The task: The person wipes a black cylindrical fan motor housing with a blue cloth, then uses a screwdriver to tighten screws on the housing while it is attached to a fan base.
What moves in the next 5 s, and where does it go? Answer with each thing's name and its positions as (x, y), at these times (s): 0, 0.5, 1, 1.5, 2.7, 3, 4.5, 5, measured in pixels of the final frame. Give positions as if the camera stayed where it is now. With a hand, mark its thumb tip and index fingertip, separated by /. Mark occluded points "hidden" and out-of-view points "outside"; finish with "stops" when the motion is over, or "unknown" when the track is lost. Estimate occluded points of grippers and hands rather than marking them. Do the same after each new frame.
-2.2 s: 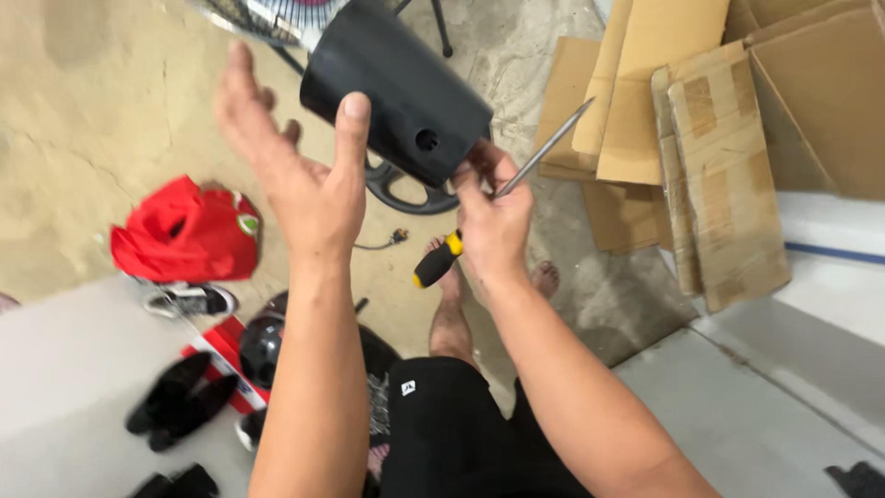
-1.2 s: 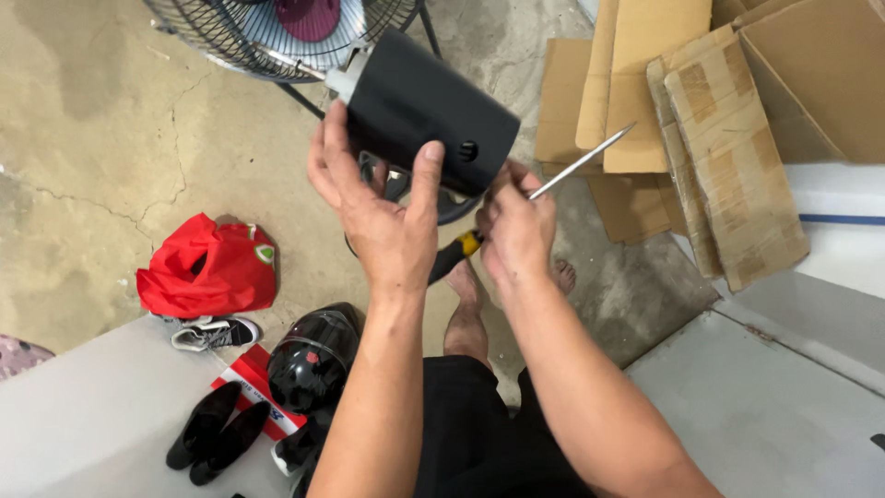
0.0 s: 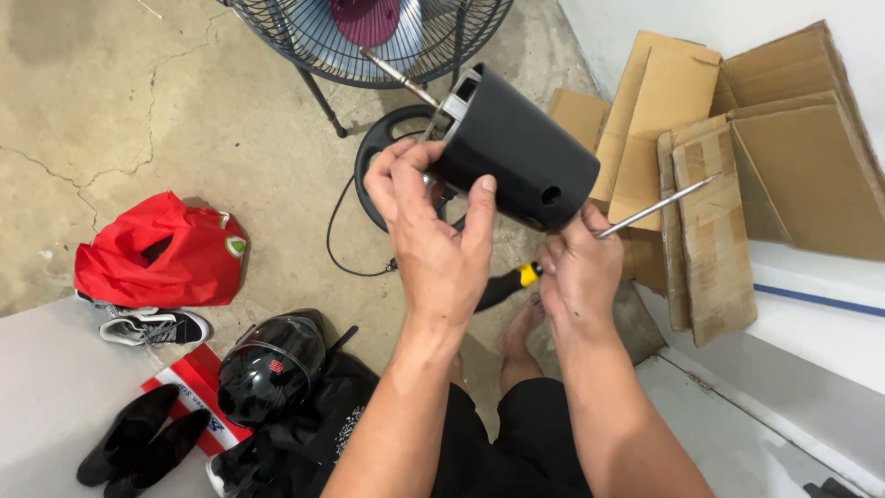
black cylindrical fan motor housing: (517, 149) (528, 154) (519, 142) (522, 141) (506, 147) (506, 143) (484, 125) (485, 121)
screwdriver with black and yellow handle: (592, 238) (596, 248) (580, 248) (590, 256) (576, 257) (579, 255) (592, 235) (596, 248)
left hand: (484, 181)/(442, 144) (511, 196)/(467, 144) (528, 196)/(440, 125) (539, 211)/(435, 121) (571, 234)/(445, 118) (574, 220)/(480, 107) (532, 202)/(538, 186) (531, 203)/(538, 185)
right hand: (562, 199)/(561, 201) (562, 229)/(564, 210) (572, 214)/(555, 200) (562, 226)/(558, 201) (550, 233)/(547, 201) (551, 235)/(547, 202) (568, 228)/(558, 185) (563, 237)/(569, 201)

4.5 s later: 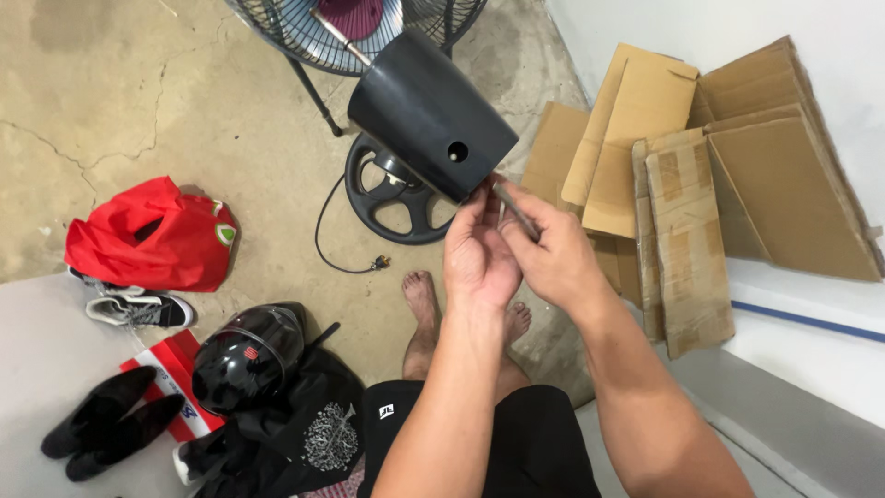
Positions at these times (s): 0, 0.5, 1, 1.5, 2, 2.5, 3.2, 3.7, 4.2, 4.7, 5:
screwdriver with black and yellow handle: (531, 230) (540, 245) (562, 244) (573, 249) (566, 249) (574, 250) (564, 249) (566, 248) (572, 252) (579, 251) (567, 259)
right hand: (507, 221)/(500, 178) (507, 231)/(517, 197) (545, 235)/(556, 217) (547, 229)/(554, 223) (544, 231)/(551, 225) (546, 225)/(554, 222) (542, 227)/(548, 223) (542, 229)/(547, 227) (534, 232)/(550, 215) (542, 223)/(548, 218) (537, 222)/(543, 217)

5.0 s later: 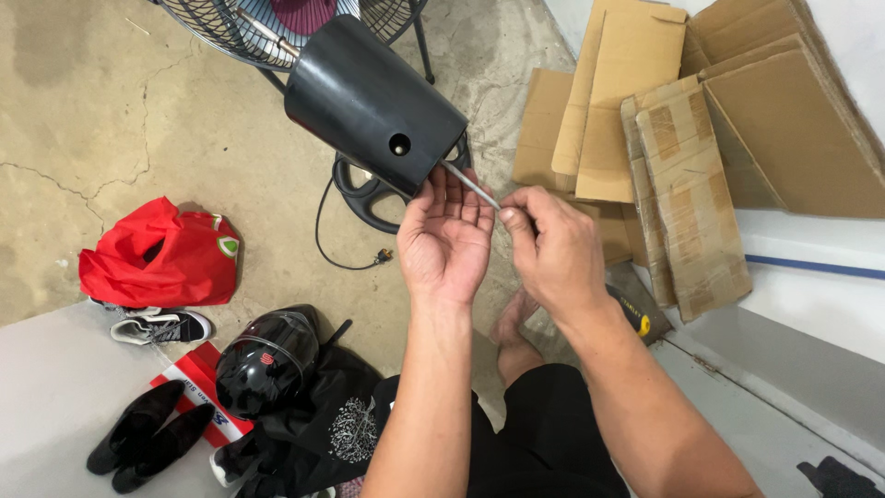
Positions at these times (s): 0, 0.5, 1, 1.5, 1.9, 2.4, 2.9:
black cylindrical fan motor housing: (373, 105) (375, 104) (383, 108) (382, 111) (385, 127) stops
screwdriver with black and yellow handle: (539, 243) (541, 242) (541, 243) (548, 237) (553, 245) (560, 250) (554, 254)
left hand: (425, 187)/(440, 171) (425, 189)/(441, 171) (478, 183)/(483, 177) (486, 243)/(469, 219) (413, 228)/(476, 88) (408, 218)/(477, 121) (407, 219)/(478, 123)
right hand: (502, 208)/(509, 202) (496, 209)/(500, 202) (490, 222)/(508, 194) (511, 213)/(509, 203) (504, 224)/(511, 207) (510, 210)/(513, 198) (497, 204)/(496, 196)

